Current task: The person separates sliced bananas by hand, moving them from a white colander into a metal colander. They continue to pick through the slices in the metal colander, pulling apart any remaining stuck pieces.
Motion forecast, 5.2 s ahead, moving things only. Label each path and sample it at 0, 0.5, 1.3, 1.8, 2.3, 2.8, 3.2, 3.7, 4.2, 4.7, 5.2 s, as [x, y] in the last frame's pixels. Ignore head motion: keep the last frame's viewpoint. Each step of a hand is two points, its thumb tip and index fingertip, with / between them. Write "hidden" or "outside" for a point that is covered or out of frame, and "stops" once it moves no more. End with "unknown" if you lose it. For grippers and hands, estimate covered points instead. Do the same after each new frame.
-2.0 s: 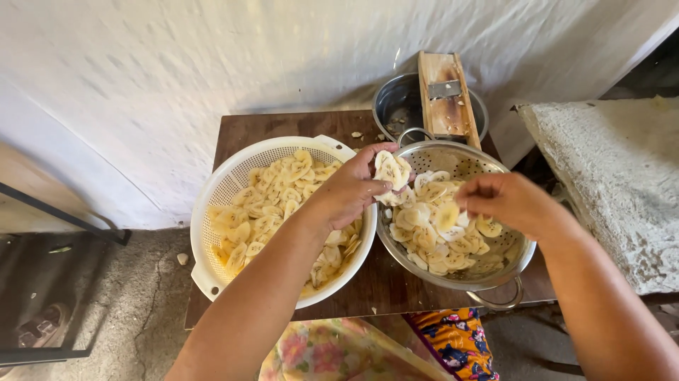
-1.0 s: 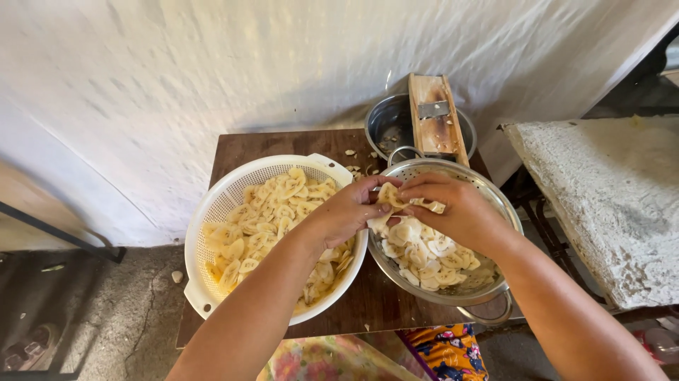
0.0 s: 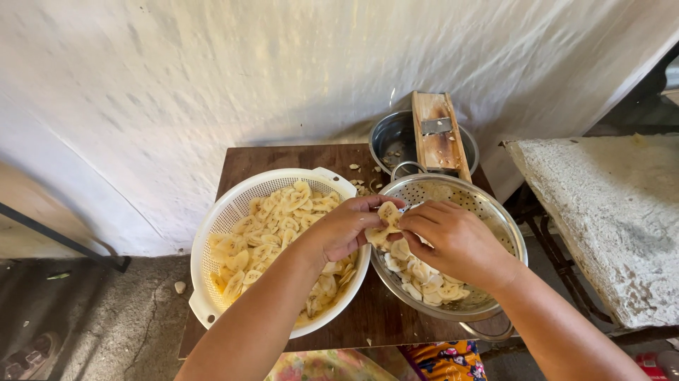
clump of banana slices: [385, 224] [387, 215] [389, 218] [385, 222] [385, 225] [382, 210] [379, 215] [381, 208] [395, 229] [391, 229] [391, 217]
left hand: [386, 223]/[403, 206] [392, 222]/[401, 193] [400, 235]/[399, 197] [392, 219]/[396, 202] [393, 217]/[400, 202] [376, 203]/[383, 185] [375, 208]/[385, 184] [373, 198]/[380, 178] [399, 226]/[408, 200] [396, 221]/[403, 201] [388, 221]/[392, 184]
right hand: [408, 241]/[403, 227] [421, 226]/[421, 214] [414, 230]/[410, 216] [429, 247]/[425, 241] [409, 226]/[410, 220] [407, 236]/[403, 222] [385, 227]/[393, 213] [432, 254]/[434, 249] [417, 232]/[422, 227] [412, 241]/[418, 234] [402, 248]/[401, 228]

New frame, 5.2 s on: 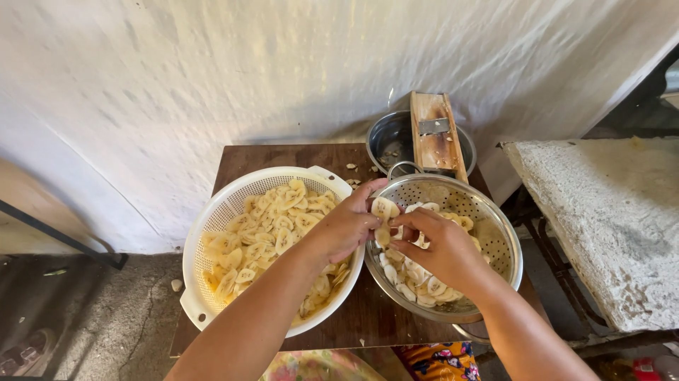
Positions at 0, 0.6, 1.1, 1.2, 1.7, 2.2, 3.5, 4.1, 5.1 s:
clump of banana slices: [384, 217] [382, 207] [386, 213] [387, 214] [384, 216] [391, 227] [410, 249] [400, 229] [381, 203]
left hand: [381, 221]/[386, 184] [380, 209]/[382, 177] [400, 228]/[399, 184] [398, 234]/[397, 184] [395, 238]/[397, 180] [400, 234]/[403, 192] [402, 245]/[421, 213] [390, 224]/[403, 200] [373, 200]/[376, 179]
right hand: [395, 248]/[394, 228] [399, 245]/[404, 236] [414, 227]/[418, 219] [414, 228]/[418, 220] [421, 222]/[424, 216] [431, 256]/[431, 248] [418, 263]/[427, 241] [422, 253]/[423, 244] [400, 199]/[400, 190]

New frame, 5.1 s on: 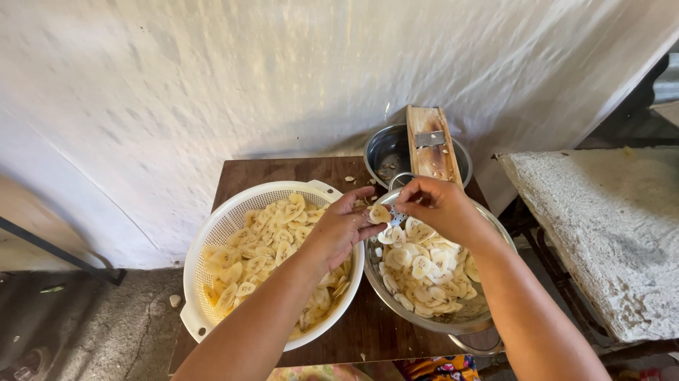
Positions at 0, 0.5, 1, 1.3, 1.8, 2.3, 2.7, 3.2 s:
left hand: [370, 213]/[374, 192] [367, 211]/[366, 192] [368, 208]/[377, 198] [370, 213]/[373, 198] [371, 209]/[372, 198] [359, 200]/[355, 182] [391, 232]/[394, 207] [333, 252]/[338, 227]
right hand: [396, 211]/[397, 202] [402, 210]/[401, 207] [387, 223]/[385, 208] [383, 222]/[381, 208] [384, 221]/[388, 211] [390, 216]/[394, 208] [404, 200]/[412, 195] [393, 209]/[395, 199]

